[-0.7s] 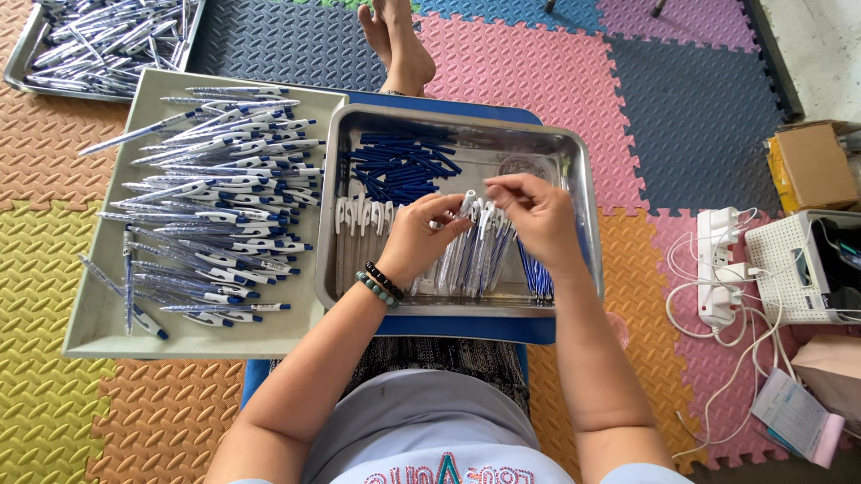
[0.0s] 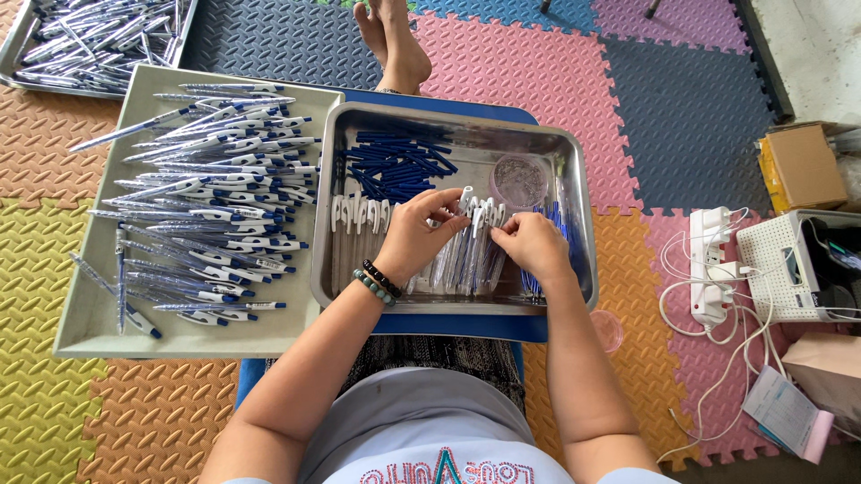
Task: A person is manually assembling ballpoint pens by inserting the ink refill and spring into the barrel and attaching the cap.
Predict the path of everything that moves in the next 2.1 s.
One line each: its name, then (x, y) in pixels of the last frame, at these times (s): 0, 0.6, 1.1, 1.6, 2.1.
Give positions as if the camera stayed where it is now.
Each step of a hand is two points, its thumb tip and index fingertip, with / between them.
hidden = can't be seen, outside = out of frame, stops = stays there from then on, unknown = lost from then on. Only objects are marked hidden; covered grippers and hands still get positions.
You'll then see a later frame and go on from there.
clear pen barrel with white clip: (453, 210) (460, 210) (468, 215) (467, 213) (448, 190)
left hand: (463, 220)/(463, 193) (466, 223)/(465, 194) (471, 227)/(476, 205) (471, 224)/(475, 200) (449, 199)/(452, 174)
right hand: (496, 232)/(504, 238) (498, 225)/(502, 224) (559, 152)/(578, 148) (541, 153)/(557, 145) (480, 133)/(483, 131)

